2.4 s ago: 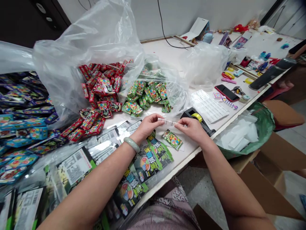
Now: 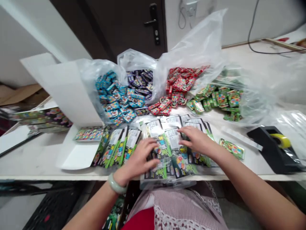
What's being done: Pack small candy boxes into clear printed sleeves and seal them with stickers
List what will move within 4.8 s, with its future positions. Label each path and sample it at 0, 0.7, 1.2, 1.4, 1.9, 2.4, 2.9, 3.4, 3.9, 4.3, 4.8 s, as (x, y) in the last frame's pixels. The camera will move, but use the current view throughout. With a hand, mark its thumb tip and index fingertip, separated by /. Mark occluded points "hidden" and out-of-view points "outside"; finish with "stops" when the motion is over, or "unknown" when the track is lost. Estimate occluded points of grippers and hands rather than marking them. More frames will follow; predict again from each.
black and green printed sleeve: (158, 148) (151, 143) (152, 144) (148, 149) (147, 136) (145, 142) (151, 140) (158, 166) (161, 175) (157, 185) (154, 191)
left hand: (161, 163)/(161, 148) (155, 178)/(159, 161) (163, 178)/(161, 159) (151, 167)/(145, 147) (141, 139)/(145, 129) (137, 135)/(141, 128) (148, 154)/(150, 148) (143, 145)/(147, 137) (152, 155)/(151, 139) (149, 166)/(150, 153) (149, 161)/(149, 162)
right hand: (179, 142)/(174, 133) (151, 134)/(150, 122) (150, 126)/(152, 124) (150, 124)/(154, 123) (152, 134)/(152, 135) (157, 145)/(163, 122) (156, 151)/(159, 144) (160, 179)/(161, 169) (174, 162)/(182, 144) (175, 169)/(175, 152) (174, 158)/(176, 160)

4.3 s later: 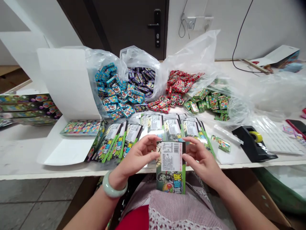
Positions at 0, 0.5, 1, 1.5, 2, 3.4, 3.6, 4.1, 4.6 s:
clear sticker sheet with white header: (228, 135) (228, 135) (228, 135) (228, 135) (228, 135) (223, 132) (222, 131) (223, 133) (224, 133)
black and green printed sleeve: (171, 167) (171, 169) (171, 170) (168, 171) (172, 173) (170, 161) stops
left hand: (160, 153)/(160, 141) (162, 146)/(162, 147) (165, 146)/(163, 145) (159, 151)/(161, 153) (163, 157)/(167, 156) (161, 141)/(162, 139) stops
right hand: (184, 155)/(183, 141) (184, 144)/(185, 146) (181, 146)/(182, 147) (179, 151)/(178, 152) (185, 157)/(183, 155) (240, 137)/(238, 136) (238, 138)/(236, 138) (241, 140)/(240, 140) (242, 142)/(239, 142)

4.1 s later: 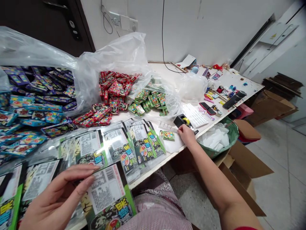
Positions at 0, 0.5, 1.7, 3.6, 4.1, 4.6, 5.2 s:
black and green printed sleeve: (108, 199) (108, 200) (103, 219) hidden hidden (94, 174) (74, 180)
small clear sticker: hidden (179, 131) (100, 173) hidden hidden hidden hidden
green candy box: hidden hidden hidden (143, 99) (130, 119) (105, 160) (104, 166)
left hand: (90, 179)/(91, 176) (91, 179)/(91, 176) (95, 182)/(98, 184) unknown
right hand: (180, 130)/(179, 130) (180, 131)/(179, 132) (104, 172)/(111, 174) (140, 106)/(142, 97) unknown

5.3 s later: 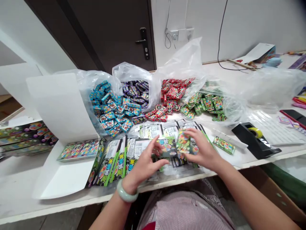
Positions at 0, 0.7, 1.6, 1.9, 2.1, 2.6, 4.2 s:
black and green printed sleeve: (165, 149) (162, 148) (166, 153) (156, 150) (147, 145) (144, 142) (156, 156)
green candy box: (184, 142) (183, 144) (183, 151) hidden hidden hidden hidden
red candy box: hidden hidden hidden hidden hidden (162, 113) (174, 152)
left hand: (168, 161)/(161, 137) (153, 162)/(154, 136) (156, 169)/(158, 142) (148, 164)/(147, 139) (142, 160)/(139, 136) (138, 157)/(132, 135) (149, 172)/(148, 144)
right hand: (186, 153)/(183, 133) (187, 153)/(180, 137) (184, 165)/(176, 137) (175, 135)/(169, 132) (170, 115)/(169, 113) (158, 111)/(163, 110) (179, 160)/(165, 142)

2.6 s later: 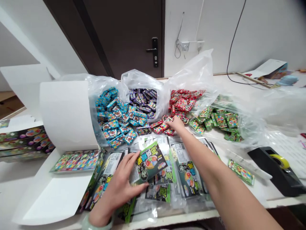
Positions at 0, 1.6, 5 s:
black and green printed sleeve: (151, 162) (165, 181) hidden
red candy box: (170, 125) (188, 181) hidden
left hand: (142, 180)/(138, 152) (155, 201)/(156, 166) unknown
right hand: (166, 122)/(171, 121) (193, 192)/(177, 167) (136, 97)/(140, 93)

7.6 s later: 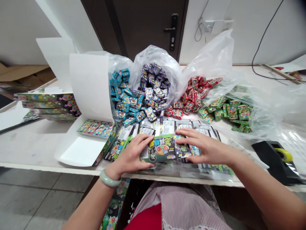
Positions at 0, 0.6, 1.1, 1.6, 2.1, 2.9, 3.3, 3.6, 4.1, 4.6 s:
black and green printed sleeve: (162, 148) (153, 144) (149, 146) (128, 148) (138, 142) (161, 143) (167, 152) (168, 145) (181, 172) (185, 173)
blue candy box: hidden hidden hidden (132, 112) (173, 130) (191, 129) (188, 152) (182, 141) (181, 149) (183, 151)
left hand: (153, 164)/(155, 136) (148, 160)/(145, 135) (144, 162)/(140, 136) (125, 163)/(118, 139) (135, 156)/(129, 133) (153, 158)/(153, 133) (158, 165)/(161, 139) (161, 161)/(158, 135) (176, 168)/(169, 143) (173, 148)/(170, 140)
right hand: (189, 157)/(176, 143) (172, 145)/(165, 135) (159, 134)/(157, 123) (136, 117)/(132, 116) (174, 129)/(167, 128) (190, 141)/(189, 123) (187, 163)/(177, 140) (181, 153)/(182, 135) (193, 155)/(196, 145) (193, 150)/(193, 144)

